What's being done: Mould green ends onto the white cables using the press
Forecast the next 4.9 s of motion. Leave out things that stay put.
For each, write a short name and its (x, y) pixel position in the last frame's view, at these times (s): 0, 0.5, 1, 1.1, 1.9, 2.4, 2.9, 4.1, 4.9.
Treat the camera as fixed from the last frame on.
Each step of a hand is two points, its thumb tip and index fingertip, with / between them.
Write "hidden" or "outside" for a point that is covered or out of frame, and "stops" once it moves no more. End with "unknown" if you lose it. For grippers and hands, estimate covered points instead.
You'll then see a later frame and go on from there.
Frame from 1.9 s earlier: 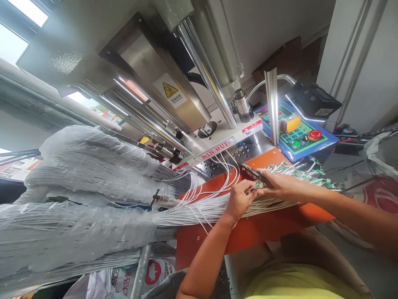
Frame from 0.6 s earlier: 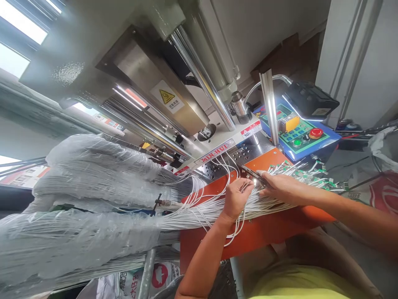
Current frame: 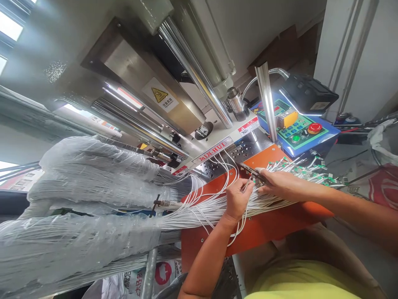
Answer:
left hand: (253, 183)/(253, 185) (243, 175)/(241, 167) (240, 172)/(243, 171) (245, 174)/(247, 173) (248, 179)/(251, 181) (246, 179)/(249, 181) (246, 179)/(250, 180) (228, 188)/(227, 186) (240, 176)/(244, 176)

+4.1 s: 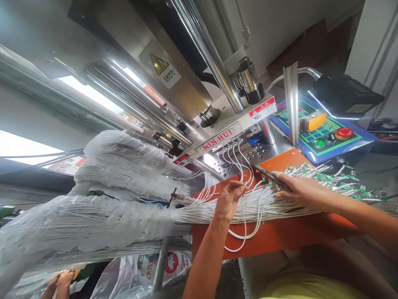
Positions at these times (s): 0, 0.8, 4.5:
metal fixture bar: (272, 178) (271, 175) (245, 202)
bunch of white cables with green ends: (251, 221) (252, 218) (226, 222)
left hand: (244, 188)/(243, 185) (255, 178)/(259, 178) (235, 152)/(239, 158)

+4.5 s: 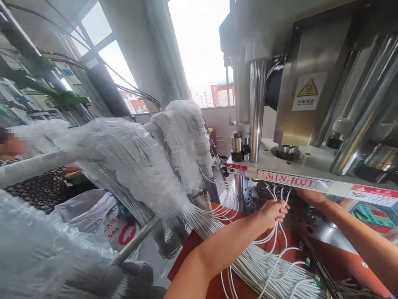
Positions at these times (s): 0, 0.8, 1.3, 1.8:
metal fixture bar: (320, 267) (320, 267) outside (345, 297)
metal fixture bar: hidden (315, 214) (320, 231) (318, 226)
bunch of white cables with green ends: (277, 267) (277, 267) outside outside
bunch of white cables with moulded ends: (277, 212) (215, 164) (228, 197) (228, 197)
left hand: (287, 199)/(288, 208) (219, 164)/(216, 166) (296, 256)/(311, 244) (299, 251)/(309, 245)

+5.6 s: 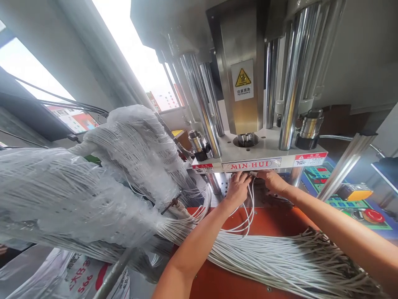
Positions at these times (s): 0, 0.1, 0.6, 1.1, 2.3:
left hand: (246, 186)/(254, 177) (245, 183)/(253, 178) (253, 181)/(257, 178) (251, 181)/(258, 176) (254, 181)/(257, 177)
right hand: (265, 179)/(250, 174) (267, 179)/(253, 173) (272, 181)/(258, 174) (275, 182)/(260, 173) (264, 172)/(263, 171)

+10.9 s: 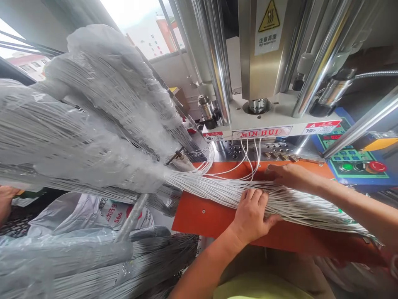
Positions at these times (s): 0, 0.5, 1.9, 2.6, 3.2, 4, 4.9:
metal fixture bar: (285, 156) (285, 156) (285, 156) (285, 156) (285, 156) (285, 154) (291, 166)
bunch of white cables with green ends: hidden hidden hidden (304, 230) (298, 178) (275, 180) (278, 188)
large bundle of white cables: (267, 201) (269, 199) (258, 201) (253, 202) (263, 202) stops
left hand: (283, 221)/(269, 197) (289, 215)/(271, 190) (285, 209)/(290, 203) (311, 258)/(316, 230) (308, 178)/(301, 185) (293, 168)/(286, 172) (298, 171)/(288, 170)
right hand: (276, 179)/(269, 176) (275, 176)/(266, 170) (292, 206)/(274, 193) (308, 200)/(319, 208) (356, 157)/(322, 150) (308, 160)/(298, 158) (304, 182)/(299, 177)

